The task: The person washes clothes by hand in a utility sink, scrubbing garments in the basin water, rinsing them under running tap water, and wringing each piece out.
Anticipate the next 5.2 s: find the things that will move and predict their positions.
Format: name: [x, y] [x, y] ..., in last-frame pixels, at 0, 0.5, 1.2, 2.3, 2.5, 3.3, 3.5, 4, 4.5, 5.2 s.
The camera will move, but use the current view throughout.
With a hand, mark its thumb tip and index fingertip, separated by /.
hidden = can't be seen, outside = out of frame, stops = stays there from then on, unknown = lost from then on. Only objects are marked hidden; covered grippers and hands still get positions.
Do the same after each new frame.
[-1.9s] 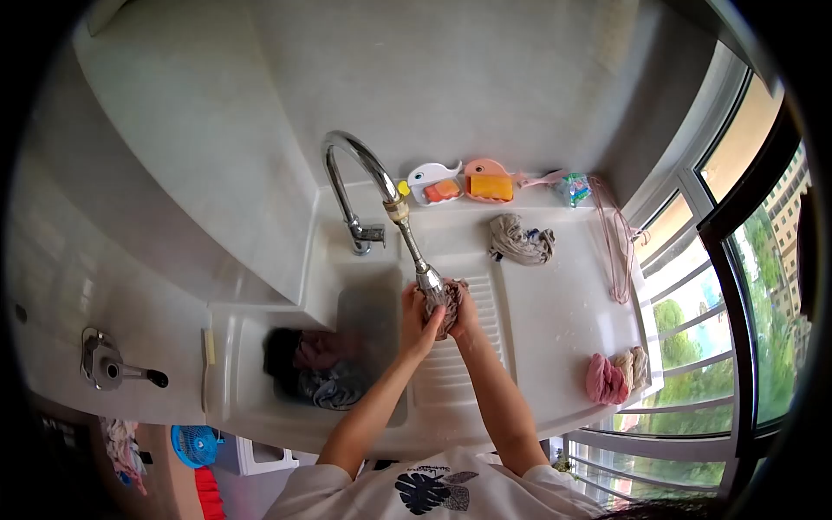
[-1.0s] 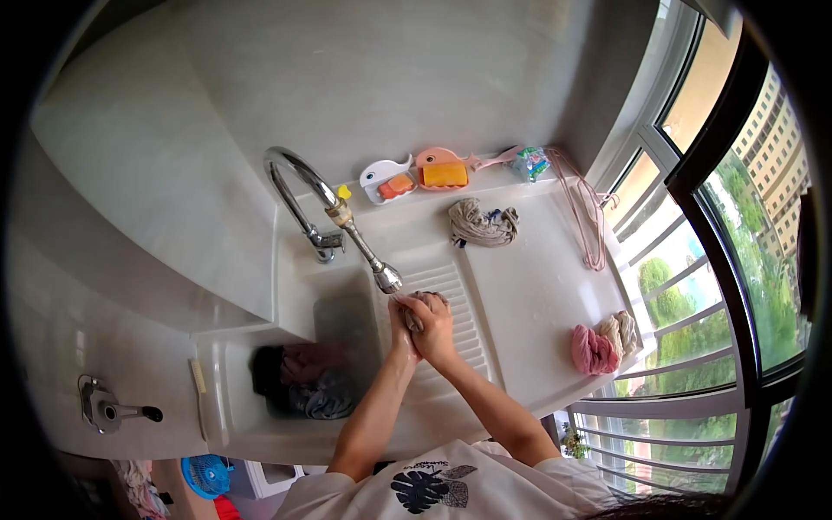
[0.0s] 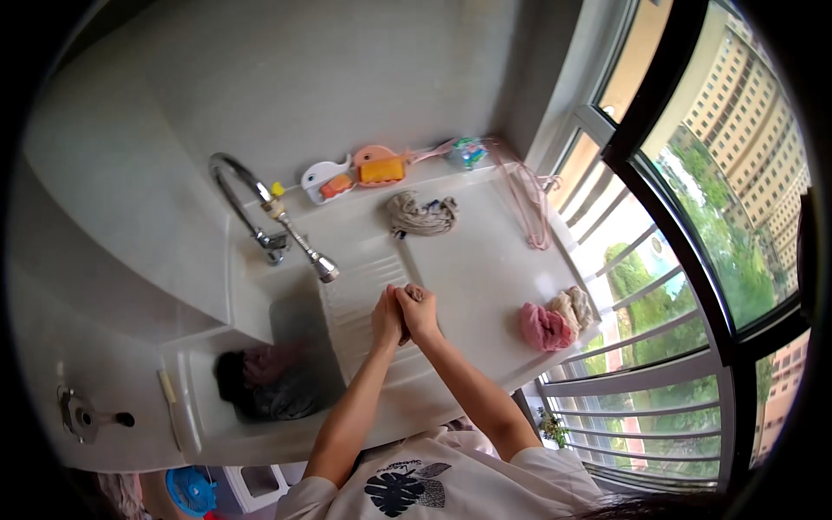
brown garment: [411, 302] [534, 277] stops
black garment with pale lining: [230, 376] [230, 376] [230, 376] [267, 327] [294, 332] [300, 336] [291, 338] [292, 342] [279, 344] [294, 345]
left hand: [388, 284]/[403, 296] [468, 301]/[464, 292] [273, 373]/[274, 370] [263, 326]/[249, 307] [291, 339]/[274, 313] [275, 378]/[276, 369] [287, 364]/[279, 344] [280, 355]/[283, 346] [255, 367]/[266, 353] [275, 343]/[286, 345]
right hand: [398, 289]/[404, 303] [524, 266]/[539, 246] [321, 349]/[320, 348] [297, 298]/[301, 267] [281, 274]/[289, 241] [294, 361]/[282, 338] [299, 354]/[298, 325] [295, 316]/[297, 315] [288, 304]/[300, 294] [305, 338]/[314, 318]

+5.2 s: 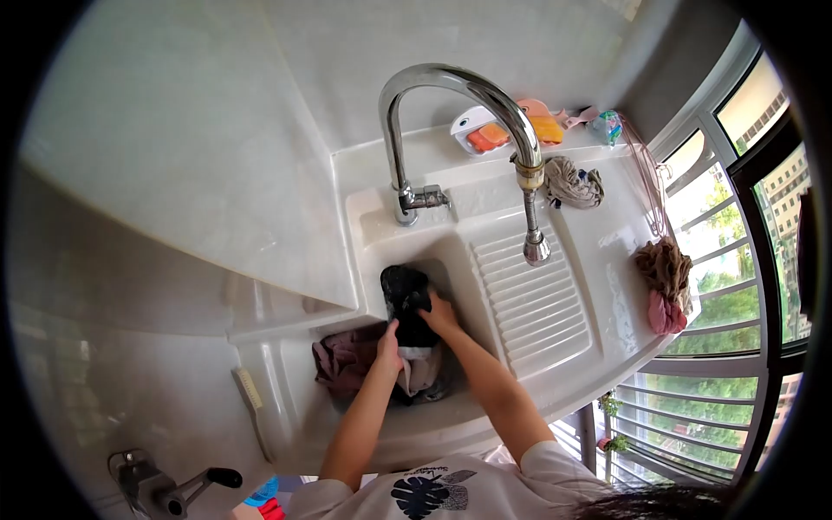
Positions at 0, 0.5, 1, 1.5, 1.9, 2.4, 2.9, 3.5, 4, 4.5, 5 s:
black garment with pale lining: [411, 318] [410, 330] [418, 310] [416, 332] [413, 327] [423, 310] [417, 318] [423, 320] [419, 335] [412, 333] [418, 329]
left hand: [392, 319]/[402, 319] [387, 305]/[403, 304] [412, 302]/[402, 301] [406, 302]/[411, 307] [396, 298]/[413, 297] [410, 305]/[401, 289] [401, 292]/[411, 286] [416, 312]/[406, 297] [409, 301]/[413, 302] [395, 300]/[415, 299] [419, 344]/[401, 324]
right hand: [427, 311]/[435, 286] [394, 324]/[403, 314] [421, 289]/[422, 272] [428, 308]/[430, 290] [389, 326]/[398, 328] [425, 309]/[426, 284] [416, 314]/[422, 304] [425, 301]/[428, 278] [422, 311]/[425, 300] [384, 312]/[399, 317] [421, 311]/[407, 295]

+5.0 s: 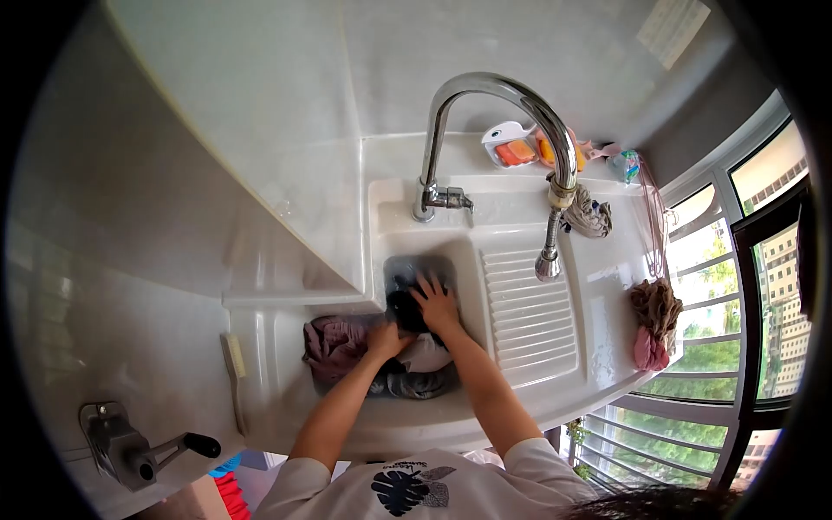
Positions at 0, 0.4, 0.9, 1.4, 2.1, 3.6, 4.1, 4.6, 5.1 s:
black garment with pale lining: [412, 325] [423, 327] [466, 299] [422, 308] [416, 323] [430, 344] [433, 348] [443, 356] [432, 338]
left hand: [411, 340]/[396, 317] [404, 341]/[398, 328] [420, 278]/[420, 266] [398, 336]/[403, 329] [414, 296]/[409, 292] [430, 335]/[432, 312] [385, 328]/[385, 310] [399, 345]/[402, 314] [409, 310]/[404, 302]
right hand: [418, 307]/[408, 289] [432, 277]/[433, 277] [502, 290]/[494, 296] [429, 357]/[433, 357] [425, 293]/[428, 281] [417, 286]/[415, 301] [471, 309]/[462, 308] [495, 324]/[480, 314] [436, 293]/[441, 290]

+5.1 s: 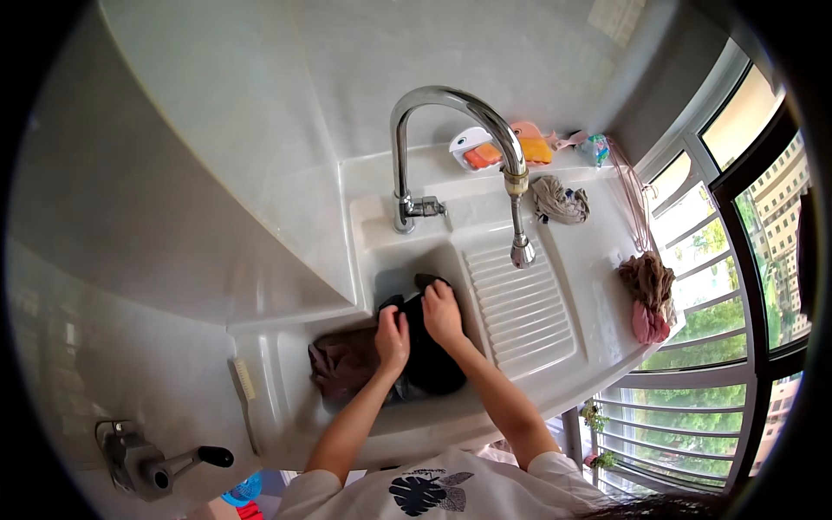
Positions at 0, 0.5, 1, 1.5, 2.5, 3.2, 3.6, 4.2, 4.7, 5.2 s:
black garment with pale lining: [426, 341] [422, 353] [418, 325] [424, 337] [412, 320] [416, 322] [414, 325] [416, 316] [419, 330] [418, 339]
left hand: [401, 316]/[396, 310] [406, 316]/[404, 309] [385, 291]/[402, 292] [396, 299]/[400, 294] [389, 297]/[412, 295] [400, 292]/[392, 283] [407, 317]/[400, 302] [392, 275]/[414, 278] [402, 294]/[410, 297] [417, 320]/[405, 314]
right hand: [425, 297]/[429, 294] [414, 313]/[415, 307] [387, 320]/[401, 314] [419, 284]/[430, 286] [392, 315]/[407, 303] [420, 277]/[430, 275] [412, 305]/[419, 294] [376, 325]/[391, 323] [412, 280]/[420, 283] [422, 308]/[424, 298]

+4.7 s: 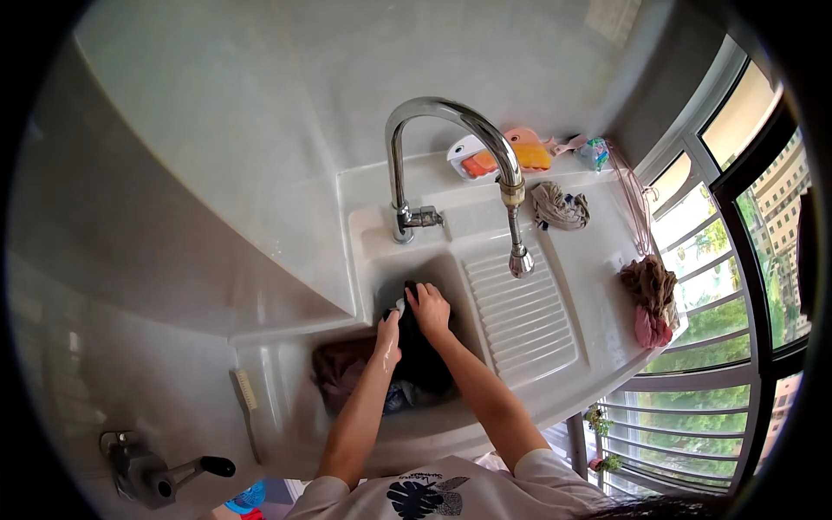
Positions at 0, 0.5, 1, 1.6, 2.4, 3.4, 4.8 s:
black garment with pale lining: [419, 341] [418, 349] [419, 349] [479, 293] [434, 291] [440, 312] [432, 356]
left hand: [400, 304]/[409, 307] [417, 330]/[404, 324] [426, 298]/[437, 289] [468, 333]/[426, 299] [398, 286]/[411, 267] [407, 316]/[422, 300] [452, 328]/[452, 337]
right hand: [411, 290]/[418, 293] [422, 317]/[424, 307] [413, 321]/[419, 301] [538, 284]/[527, 287] [488, 312]/[448, 328] [448, 310]/[443, 292] [445, 387]/[440, 378]

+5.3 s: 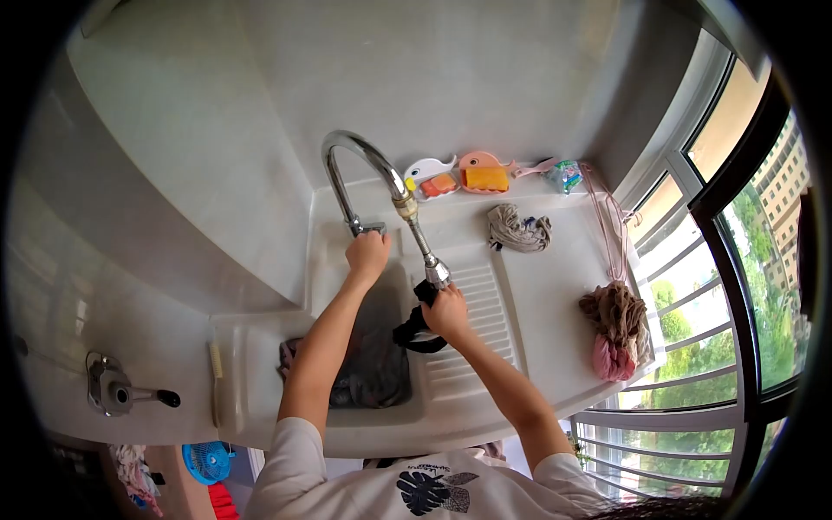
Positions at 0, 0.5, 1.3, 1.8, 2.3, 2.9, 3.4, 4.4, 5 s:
black garment with pale lining: [421, 324] [422, 320] [422, 322] [422, 322] [425, 321] [507, 317] [465, 319] [495, 313] [497, 316]
left hand: [393, 236]/[377, 246] [389, 232]/[382, 244] [392, 230]/[385, 244] [392, 230]/[387, 245] [399, 240]/[385, 253] [474, 329]/[481, 325] [408, 301]/[415, 290] [427, 305]/[428, 303] [421, 293]/[436, 293]
right hand: [424, 302]/[431, 292] [425, 293]/[432, 294] [424, 293]/[426, 287] [423, 293]/[426, 286] [431, 292]/[430, 286] [483, 277]/[502, 273] [482, 297]/[485, 273] [442, 320]/[452, 307] [481, 295]/[484, 289]

